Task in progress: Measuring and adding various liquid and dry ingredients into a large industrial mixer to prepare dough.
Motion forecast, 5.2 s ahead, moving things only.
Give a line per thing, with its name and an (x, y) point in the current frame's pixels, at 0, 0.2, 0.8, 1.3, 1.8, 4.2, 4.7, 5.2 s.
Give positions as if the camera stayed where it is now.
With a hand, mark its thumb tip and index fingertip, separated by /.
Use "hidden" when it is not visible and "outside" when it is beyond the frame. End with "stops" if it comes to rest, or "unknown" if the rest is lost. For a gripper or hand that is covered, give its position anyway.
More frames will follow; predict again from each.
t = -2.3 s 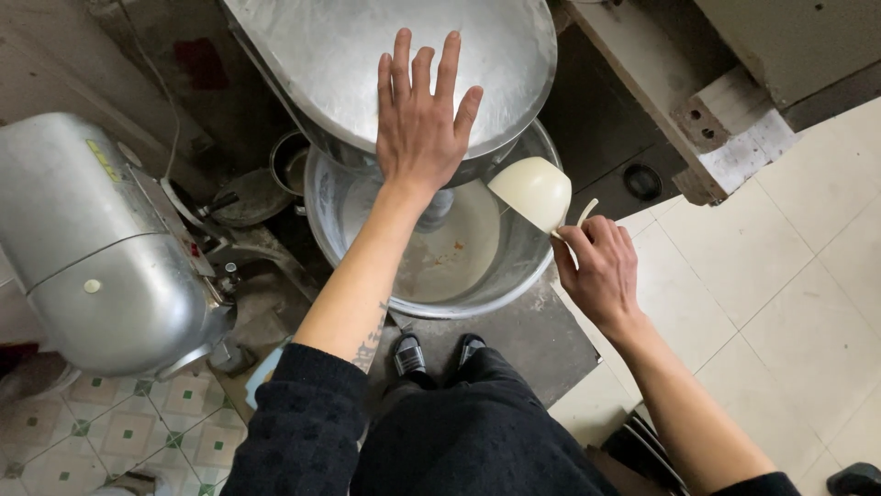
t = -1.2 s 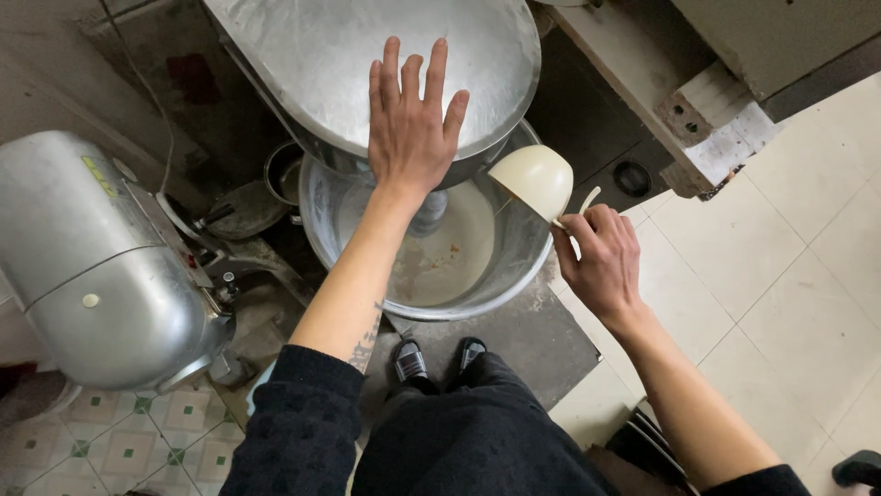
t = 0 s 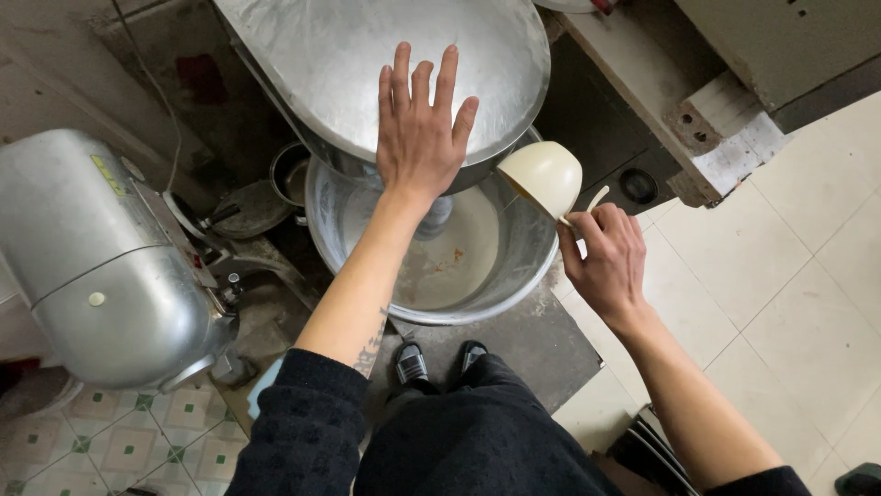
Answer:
cream plastic cup with handle: (542, 176) (543, 177) (553, 190) (565, 200) (591, 250) outside outside hidden
left hand: (475, 99)/(450, 49) (475, 99)/(451, 48) (475, 100)/(450, 50) (475, 101)/(451, 52) (449, 120)/(443, 69) unknown
right hand: (562, 223)/(571, 223) (561, 224)/(572, 223) (576, 220)/(578, 235) (597, 220)/(604, 244) (636, 280)/(602, 302) outside outside outside

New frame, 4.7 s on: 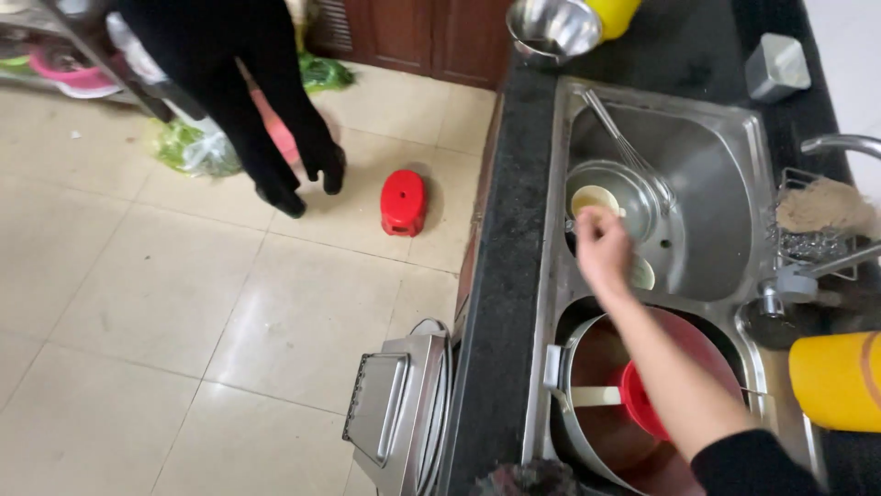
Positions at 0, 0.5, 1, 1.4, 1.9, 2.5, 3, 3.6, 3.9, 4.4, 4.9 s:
right hand: (584, 215)/(581, 213) outside outside outside unknown

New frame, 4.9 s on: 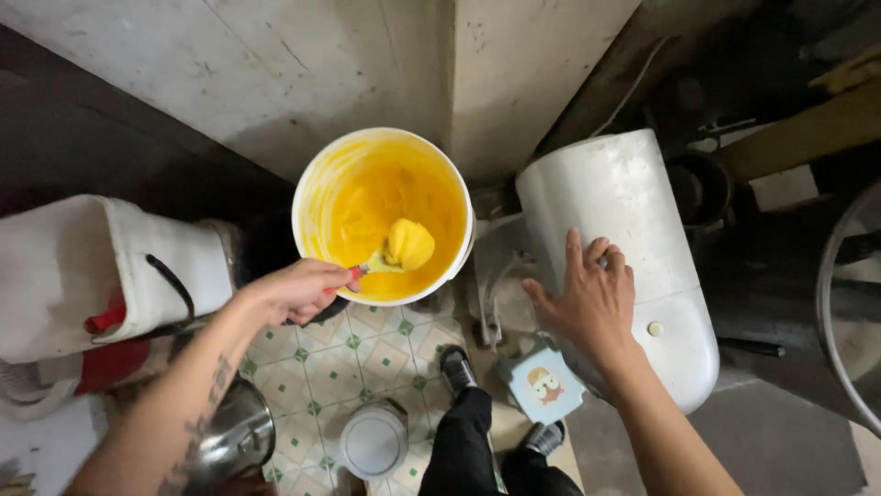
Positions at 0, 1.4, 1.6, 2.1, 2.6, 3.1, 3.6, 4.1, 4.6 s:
red-handled spatula: (383, 260) (853, 338) (865, 336) outside (446, 261) (396, 190) (387, 273) (348, 212) (410, 245)
left hand: (347, 271)/(356, 291) (827, 336)/(809, 328) (817, 329)/(818, 325) outside (413, 303)/(420, 330) (374, 196)/(391, 185) (358, 290)/(363, 295) (330, 238)/(335, 234) (384, 254)/(389, 261)
right hand: (523, 283)/(574, 234) outside outside outside (674, 295)/(673, 267) (576, 254)/(627, 218) (581, 256)/(632, 214) stops

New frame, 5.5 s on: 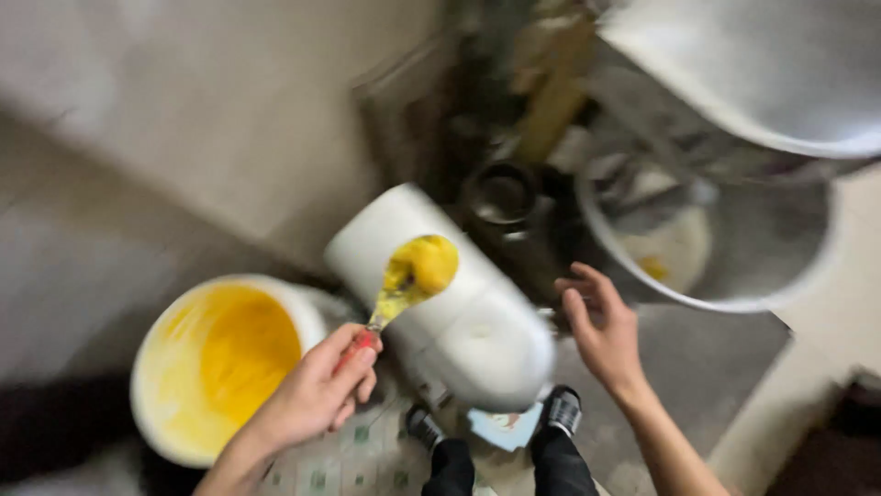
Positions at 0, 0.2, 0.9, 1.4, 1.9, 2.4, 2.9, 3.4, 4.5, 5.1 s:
red-handled spatula: (395, 299) (621, 267) (659, 250) (697, 247) (374, 303) (249, 338) (269, 359) (243, 391) stops
steel two-handled pot: (502, 194) (502, 194) (502, 194) (502, 194) (502, 194) (502, 194) (502, 194) (502, 194) (491, 206) (513, 166)
left hand: (370, 351)/(379, 357) (583, 299)/(571, 290) (646, 256)/(633, 256) (676, 257)/(657, 276) (374, 366)/(392, 365) (226, 367)/(232, 367) (242, 352)/(236, 339) (444, 222)/(424, 191) (450, 250)/(426, 217) (399, 290)/(376, 255)
right hand: (569, 294)/(574, 268) (691, 334)/(689, 318) (823, 420)/(809, 412) (790, 381)/(773, 374) (632, 292)/(617, 283) (522, 285)/(515, 274) (571, 268)/(568, 256) (539, 214)/(534, 221) (510, 213)/(501, 218) (566, 241)/(563, 250)

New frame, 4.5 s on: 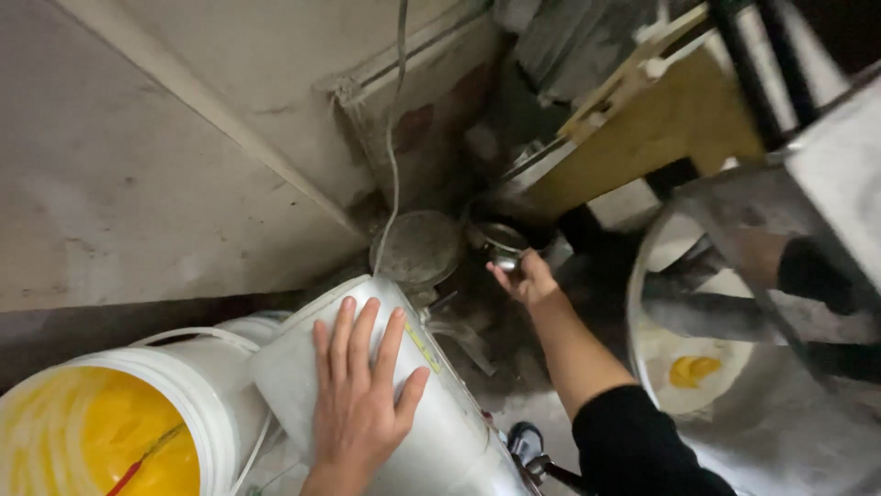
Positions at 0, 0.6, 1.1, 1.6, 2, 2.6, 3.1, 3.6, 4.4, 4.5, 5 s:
steel two-handled pot: (500, 234) (539, 293) outside outside outside outside outside outside outside outside outside
left hand: (425, 370)/(399, 315) (325, 473)/(293, 424) outside outside outside outside outside outside outside outside outside
right hand: (521, 249)/(509, 250) (595, 413)/(586, 410) outside outside outside outside outside outside outside outside outside

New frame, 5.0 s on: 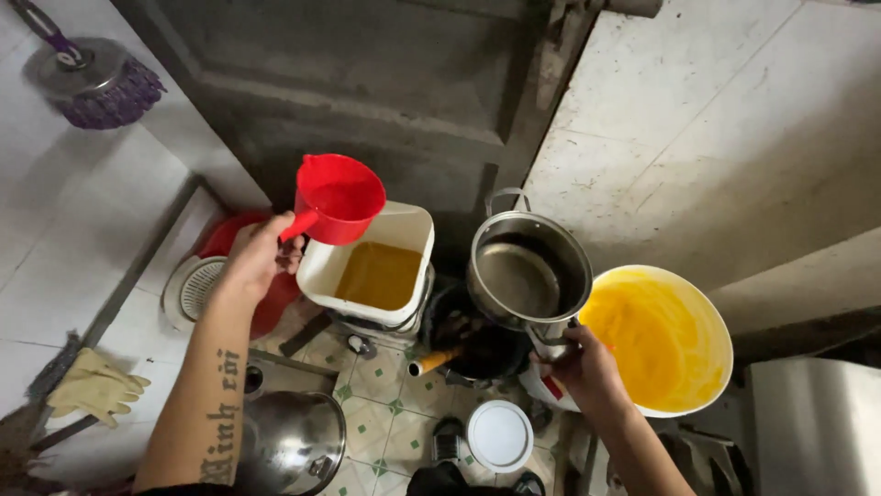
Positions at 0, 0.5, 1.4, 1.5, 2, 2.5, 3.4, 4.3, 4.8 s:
steel two-handled pot: (530, 270) (525, 264) (518, 264) (518, 263) (515, 262) (516, 263) (513, 270) (509, 273) (503, 281)
red plastic scoop: (337, 198) (339, 187) (337, 181) (335, 179) (329, 165) (326, 151) (337, 182) (342, 202) (339, 207)
left hand: (294, 216)/(300, 234) (293, 198)/(297, 214) (291, 192)/(293, 209) (289, 190)/(293, 207) (281, 180)/(285, 196) (273, 166)/(278, 184) (297, 216)/(304, 231) (302, 229)/(310, 245) (304, 236)/(312, 251)
right hand: (564, 332)/(555, 326) (560, 318)/(561, 331) (549, 315)/(549, 326) (548, 316)/(549, 326) (549, 315)/(546, 324) (548, 316)/(549, 327) (545, 321)/(547, 331) (541, 323)/(539, 332) (528, 329)/(526, 337)

